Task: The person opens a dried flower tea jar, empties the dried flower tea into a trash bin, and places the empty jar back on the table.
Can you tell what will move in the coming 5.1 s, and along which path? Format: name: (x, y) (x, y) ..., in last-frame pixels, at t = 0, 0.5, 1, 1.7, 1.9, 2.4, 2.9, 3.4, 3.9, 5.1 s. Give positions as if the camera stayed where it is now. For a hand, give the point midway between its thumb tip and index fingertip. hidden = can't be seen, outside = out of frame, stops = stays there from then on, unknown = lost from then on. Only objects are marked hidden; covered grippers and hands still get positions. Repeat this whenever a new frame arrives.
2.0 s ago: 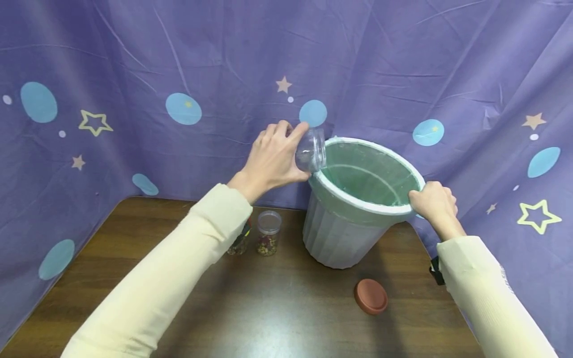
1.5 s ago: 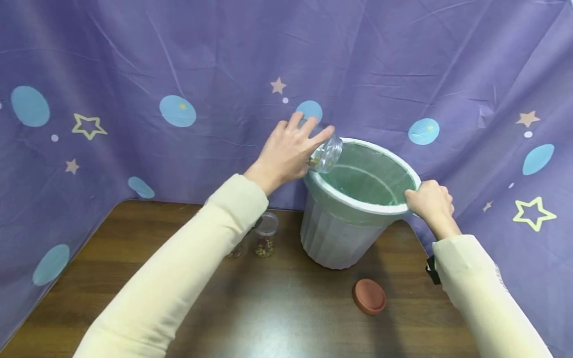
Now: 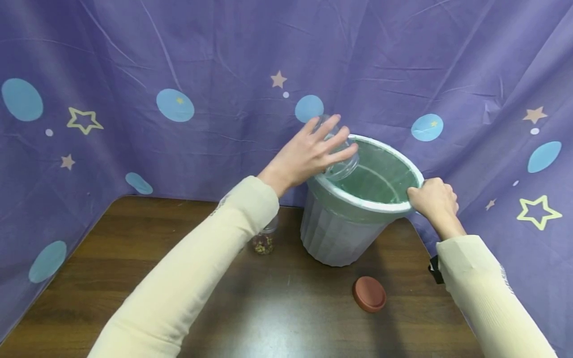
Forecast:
large clear plastic jar: (334, 150) (336, 152) (337, 155) (332, 155) (329, 152) (324, 151) (322, 149) (320, 149) (322, 148) (329, 148)
left hand: (334, 145) (337, 146) (333, 152) (315, 148) (314, 148) (305, 149) (305, 145) (307, 143) (306, 143) (320, 139)

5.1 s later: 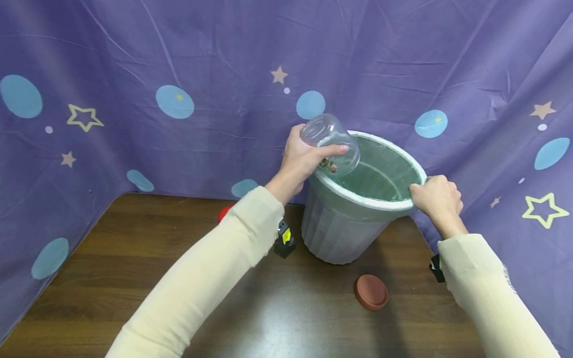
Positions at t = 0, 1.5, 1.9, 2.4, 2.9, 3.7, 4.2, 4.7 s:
large clear plastic jar: (330, 145) (338, 150) (338, 150) (345, 156) (353, 162) (341, 152) (344, 156) (358, 162)
left hand: (321, 136) (332, 142) (331, 139) (340, 148) (347, 159) (332, 139) (337, 140) (352, 151)

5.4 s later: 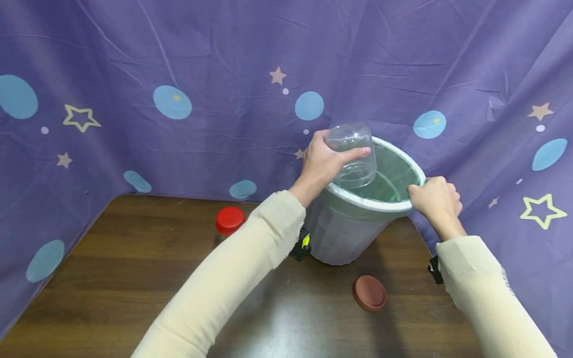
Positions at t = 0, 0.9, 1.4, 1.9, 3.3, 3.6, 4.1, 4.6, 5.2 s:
large clear plastic jar: (351, 155) (338, 152) (331, 152) (329, 153) (319, 155) (317, 156) (316, 156) (308, 156) (301, 156)
left hand: (342, 140) (325, 140) (314, 139) (315, 141) (309, 152) (308, 154) (306, 154) (299, 151) (293, 149)

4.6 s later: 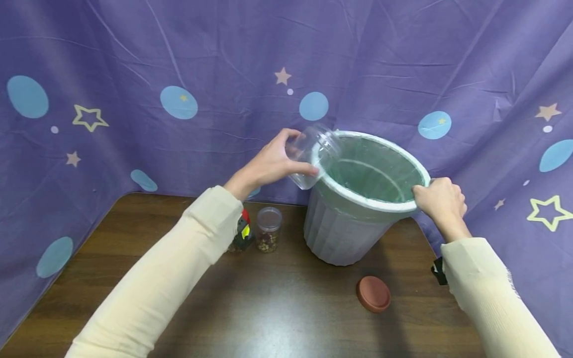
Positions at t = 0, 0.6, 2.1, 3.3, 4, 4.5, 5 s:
large clear plastic jar: (312, 156) (305, 156) (279, 163) (282, 203) (281, 221) (279, 235) (277, 244)
left hand: (304, 151) (297, 149) (271, 150) (278, 190) (277, 207) (275, 220) (272, 229)

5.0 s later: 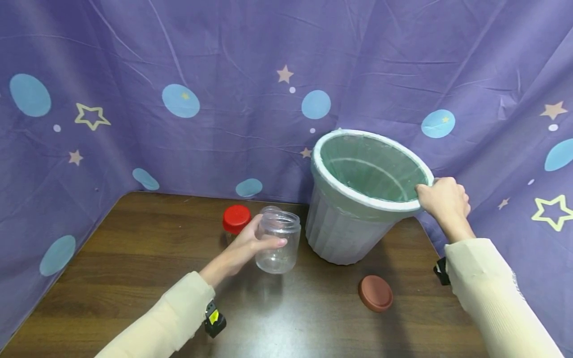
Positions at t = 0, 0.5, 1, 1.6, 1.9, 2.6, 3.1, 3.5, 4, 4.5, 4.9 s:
large clear plastic jar: (278, 243) (274, 254) (271, 263) (268, 269) (269, 271) (268, 278) (268, 280) stops
left hand: (274, 228) (270, 241) (267, 250) (265, 257) (265, 258) (267, 266) (265, 269) (265, 273) (264, 276) (264, 278) (261, 280)

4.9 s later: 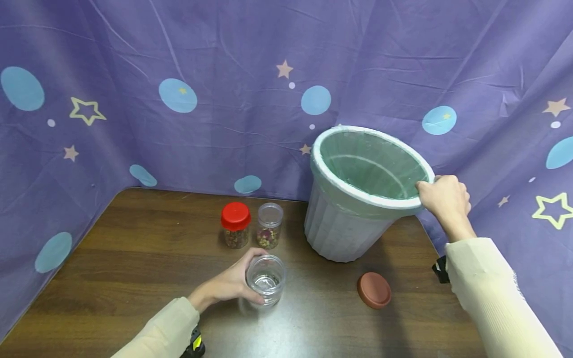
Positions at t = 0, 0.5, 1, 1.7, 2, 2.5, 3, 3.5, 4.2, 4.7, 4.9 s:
left hand: (260, 278) (260, 279) (260, 279) (260, 280) (260, 279) (258, 259) (248, 248) (237, 231) (227, 219) (228, 210) (227, 207)
right hand: (418, 187) (418, 187) (418, 186) (418, 186) (417, 186) (417, 181) (416, 179) (422, 181) (435, 171) (388, 175) (367, 181)

